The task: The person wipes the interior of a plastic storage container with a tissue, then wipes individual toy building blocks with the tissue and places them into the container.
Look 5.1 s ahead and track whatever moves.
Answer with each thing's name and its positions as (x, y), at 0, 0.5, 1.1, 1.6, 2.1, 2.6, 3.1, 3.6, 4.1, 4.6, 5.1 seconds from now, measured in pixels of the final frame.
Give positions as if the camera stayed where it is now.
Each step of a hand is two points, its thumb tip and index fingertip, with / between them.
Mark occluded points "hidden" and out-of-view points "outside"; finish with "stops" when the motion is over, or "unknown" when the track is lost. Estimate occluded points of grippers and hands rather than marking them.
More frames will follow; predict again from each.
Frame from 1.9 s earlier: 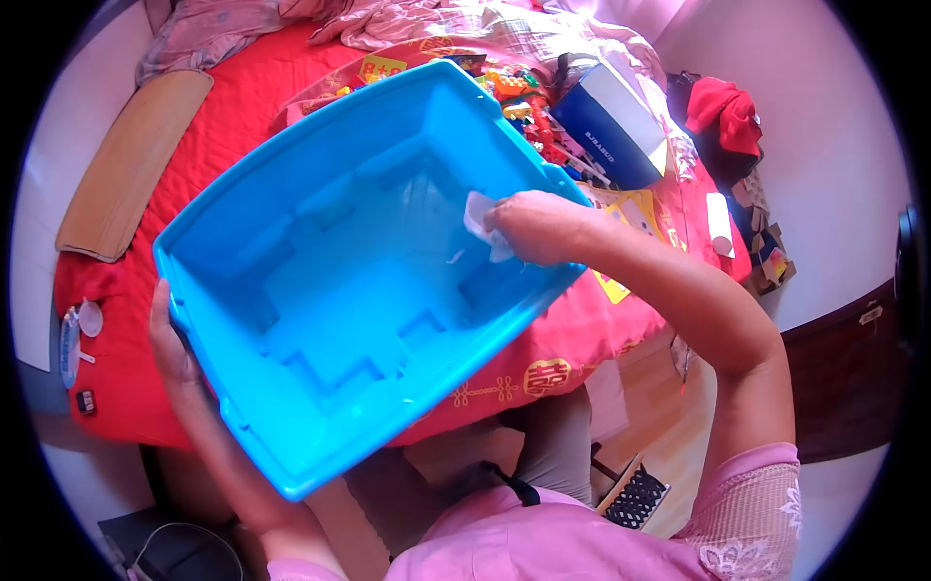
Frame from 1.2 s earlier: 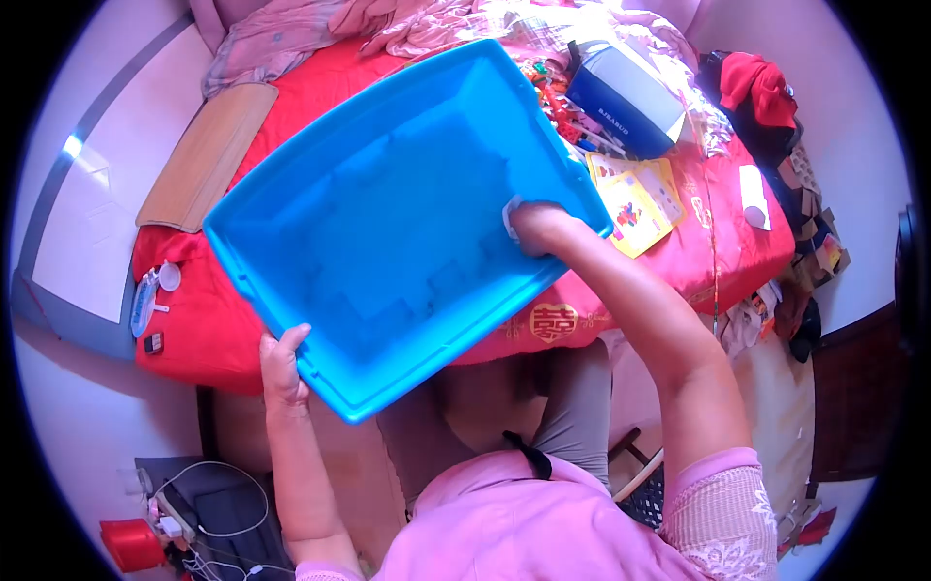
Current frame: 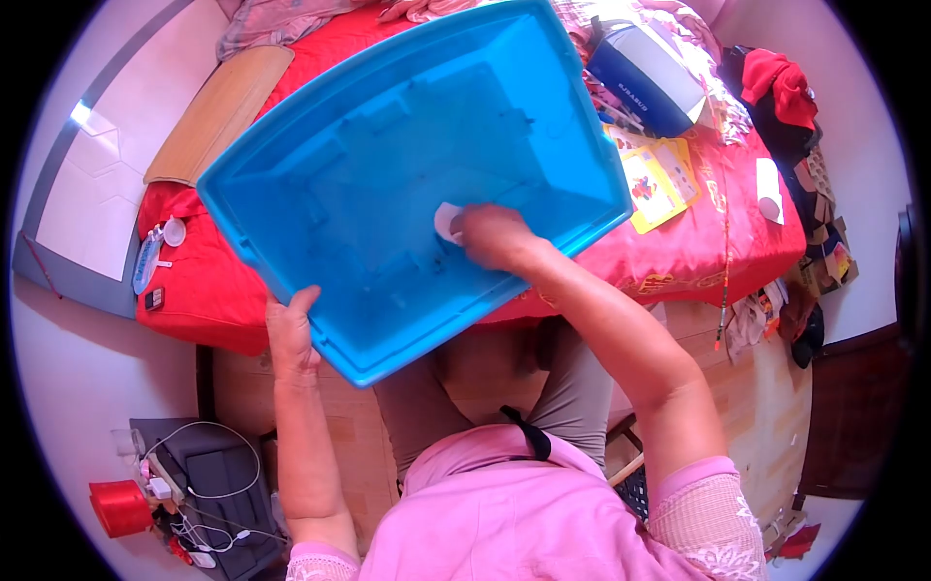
blue plastic storage container: (415, 189) (418, 186) (422, 184) (420, 179) (438, 181) (422, 173) (434, 179) (435, 174) (424, 174) (414, 182) (402, 183)
white tissue: (448, 222) (422, 253) (443, 235) (474, 108) (299, 88) (432, 9) outside (620, 136) (601, 175) (471, 219) (447, 253)
left hand: (314, 286)/(295, 257) (315, 288)/(295, 258) (311, 282)/(295, 259) (314, 292)/(292, 263) (326, 297)/(295, 268) (328, 293)/(301, 259) (325, 299)/(303, 262) (325, 289)/(302, 258) (313, 262)/(303, 239) (288, 248)/(289, 235) (287, 245)/(292, 235)
right hand: (469, 240)/(458, 235) (453, 265)/(440, 260) (465, 254)/(474, 249) (495, 132)/(480, 110) (355, 118)/(317, 75) (468, 30)/(446, 2) (580, 15)/(572, 1) (620, 146)/(623, 139) (607, 196)/(609, 184) (478, 251)/(485, 236) (468, 279)/(463, 264)

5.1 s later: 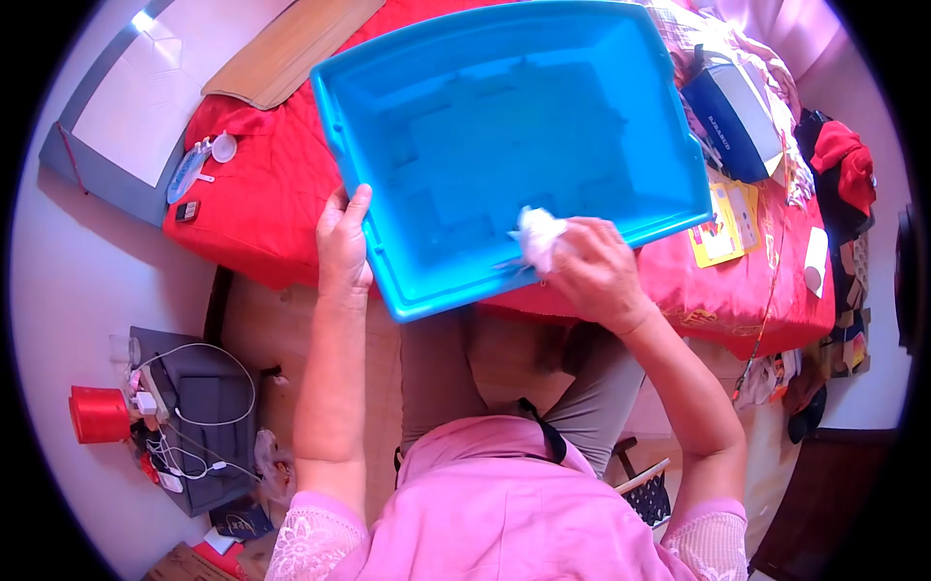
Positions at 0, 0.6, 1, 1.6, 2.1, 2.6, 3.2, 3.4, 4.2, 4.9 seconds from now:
blue plastic storage container: (502, 153) (503, 150) (511, 148) (550, 161) (557, 177) (546, 198) (540, 216) (542, 217) (548, 232) (550, 238)
white tissue: (538, 237) (460, 288) (664, 208) (687, 230) (690, 228) (685, 220) (700, 219) (622, 183) (604, 209) (572, 256)
left hand: (363, 184)/(368, 175) (364, 182)/(371, 173) (364, 185)/(371, 179) (431, 268)/(436, 246) (426, 287)/(412, 260) (390, 229)/(396, 203) (410, 334)/(389, 272) (418, 350)/(393, 287) (432, 369)/(407, 305) (434, 368)/(410, 302)
right hand: (551, 268)/(553, 252) (491, 313)/(471, 296) (660, 240)/(666, 220) (661, 221)/(662, 211) (643, 248)/(671, 215) (644, 248)/(666, 213) (696, 242)/(716, 221) (635, 220)/(634, 208) (606, 235)/(607, 235) (583, 300)/(576, 267)

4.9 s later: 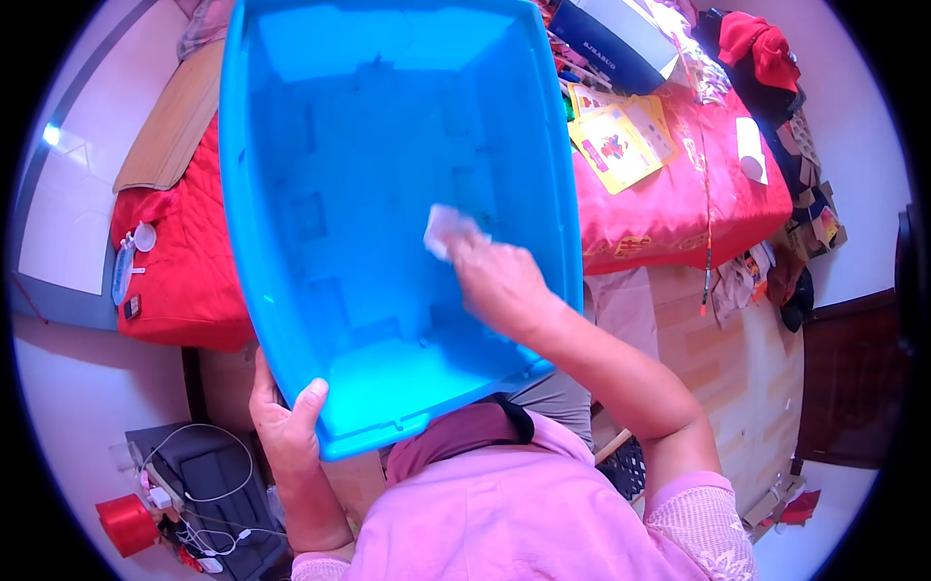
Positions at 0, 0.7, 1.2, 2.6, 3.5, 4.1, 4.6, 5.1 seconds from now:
blue plastic storage container: (396, 225) (398, 213) (396, 209) (391, 205) (329, 137) (586, 87) (450, 36) (238, 127)
white tissue: (448, 231) (464, 257) (394, 229) (360, 170) (584, 153) (579, 187) (575, 213) (504, 199)
left hand: (318, 384)/(288, 330) (313, 379)/(286, 329) (312, 377)/(283, 324) (310, 379)/(284, 327) (269, 333)/(224, 286) (464, 358)/(457, 297) (316, 270)/(262, 180) (149, 245)/(168, 234)
right hand: (476, 271)/(456, 240) (485, 287)/(472, 273) (413, 268)/(401, 249) (397, 200)/(363, 179) (579, 160)/(576, 143) (544, 176)/(542, 168) (575, 147)/(568, 135) (499, 214)/(508, 203)

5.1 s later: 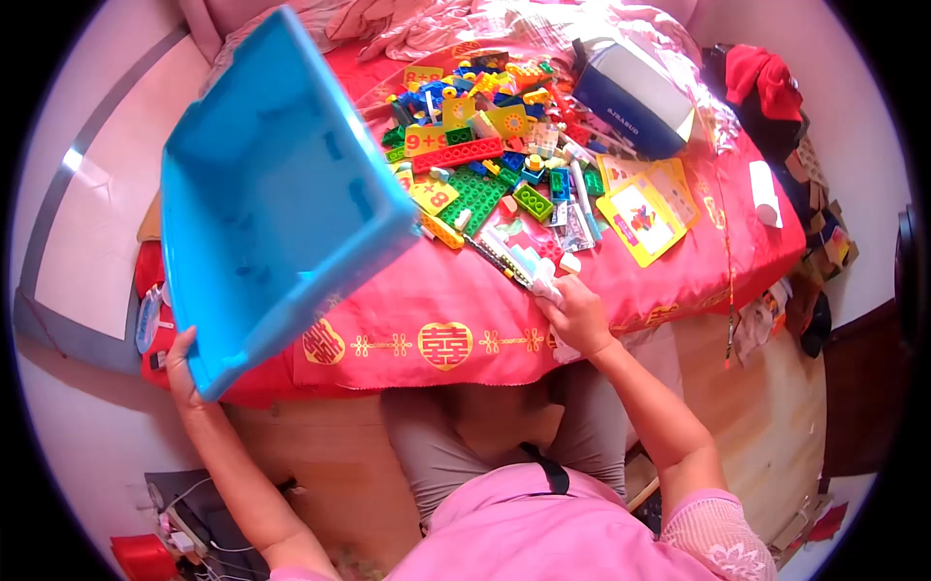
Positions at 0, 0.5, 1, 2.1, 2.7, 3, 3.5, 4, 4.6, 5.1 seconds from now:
blue plastic storage container: (276, 203) (250, 227) (268, 229) (277, 227) stops
white tissue: (545, 283) (548, 281) (548, 281) (548, 281) (550, 278) (550, 278) (547, 281) (494, 171) (478, 162) (463, 183)
stack of blue, yellow and white toy blocks: (354, 242) (354, 242) (354, 242) (354, 242) (364, 236) (380, 238) (453, 286) (473, 219) (454, 222) (451, 235)
left hand: (190, 323)/(208, 309) (149, 308)/(160, 299) (186, 299)/(193, 285) (222, 223)/(213, 196) (393, 243)/(379, 219) (395, 243)/(379, 217) (440, 267)/(455, 264) (463, 196)/(470, 193) (449, 192)/(458, 186) (440, 194)/(457, 189)
right hand: (541, 298)/(549, 286) (546, 299)/(554, 289) (546, 296)/(554, 288) (545, 295)/(551, 286) (547, 297)/(555, 286) (548, 298)/(554, 286) (543, 300)/(551, 285) (494, 182)/(489, 177) (483, 184)/(478, 171) (478, 205)/(472, 189)

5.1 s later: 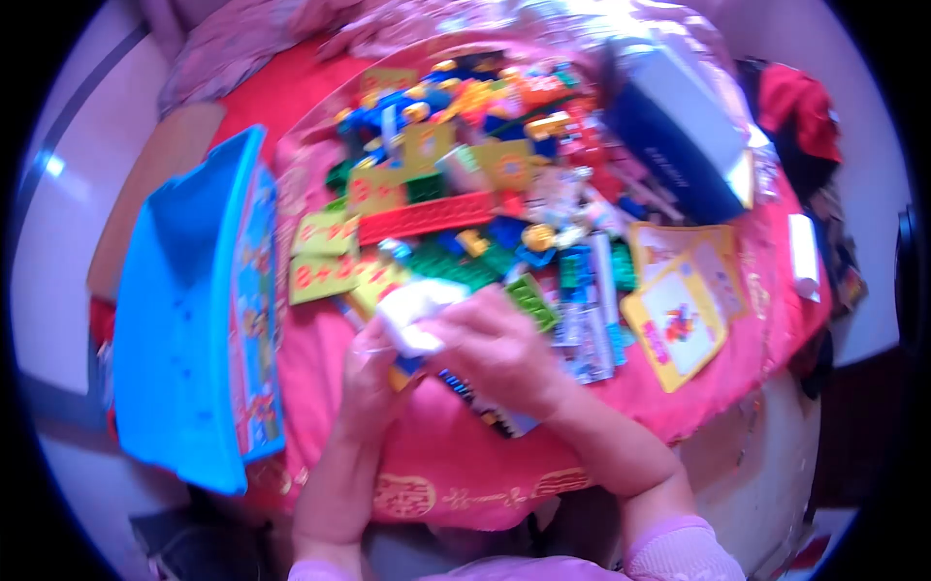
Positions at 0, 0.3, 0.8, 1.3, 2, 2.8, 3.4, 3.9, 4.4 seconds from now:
white tissue: (417, 312) (453, 291) (454, 311) (459, 319) (474, 329) (472, 334) (460, 329) (455, 335) (468, 317)
stack of blue, yellow and white toy blocks: (407, 365) (409, 343) (422, 359) (426, 355) (421, 358) (425, 358) (422, 355) (417, 357) (405, 357)
left hand: (378, 335)/(412, 305) (375, 328)/(401, 296) (406, 348)/(417, 320) (410, 341)/(420, 332) (405, 347)/(425, 334) (406, 347)/(426, 336) (426, 354)/(423, 333) (423, 351)/(422, 334) (394, 333)/(411, 325)
right hand: (442, 349)/(432, 331) (469, 313)/(466, 284) (449, 344)/(446, 318) (460, 312)/(440, 311) (460, 319)/(443, 308) (459, 328)/(437, 322) (439, 358)/(432, 327) (438, 365)/(443, 330) (484, 286)/(461, 282)

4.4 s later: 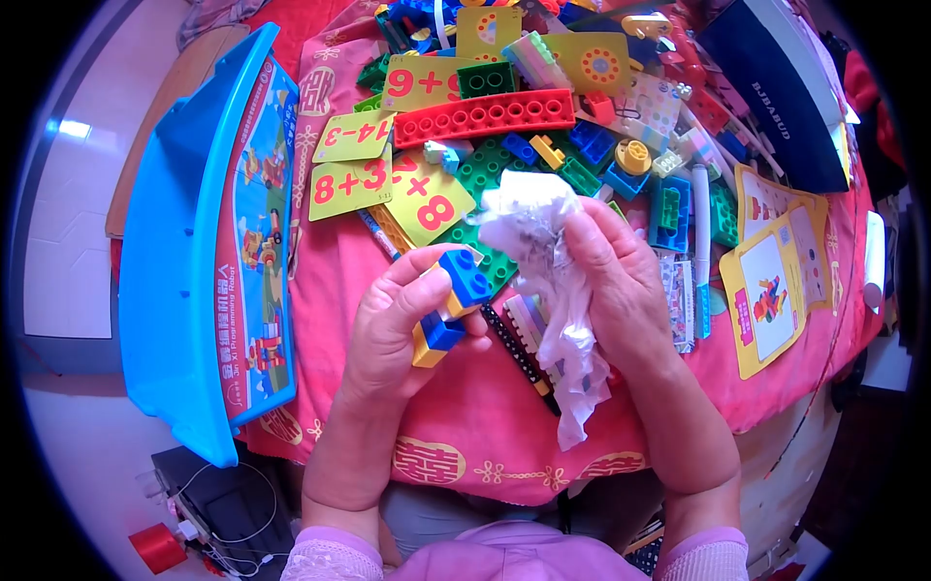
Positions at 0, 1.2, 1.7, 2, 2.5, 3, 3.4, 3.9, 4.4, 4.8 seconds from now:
white tissue: (543, 254) (531, 272) (516, 284) (528, 279) (538, 291) (566, 350) (563, 357) stops
stack of blue, yellow and white toy blocks: (447, 305) (425, 299) (439, 310) (447, 311) (469, 308) (481, 305) (478, 305) (477, 307) (477, 312) (482, 300)
left hand: (432, 270)/(458, 258) (391, 248)/(449, 252) (408, 255)/(467, 258) (410, 263)/(462, 257) (450, 295)/(456, 257) (472, 301)/(465, 249) (474, 306)/(444, 248) (495, 330)/(461, 261) (485, 331)/(462, 241) (460, 287)/(450, 222)
right hand: (572, 212)/(535, 202) (534, 273)/(548, 268) (509, 299)/(509, 281) (543, 263)/(540, 244) (534, 272)/(539, 255) (509, 307)/(518, 285) (508, 308)/(520, 300) (512, 311)/(517, 302) (508, 319)/(516, 311) (515, 296)/(527, 289)

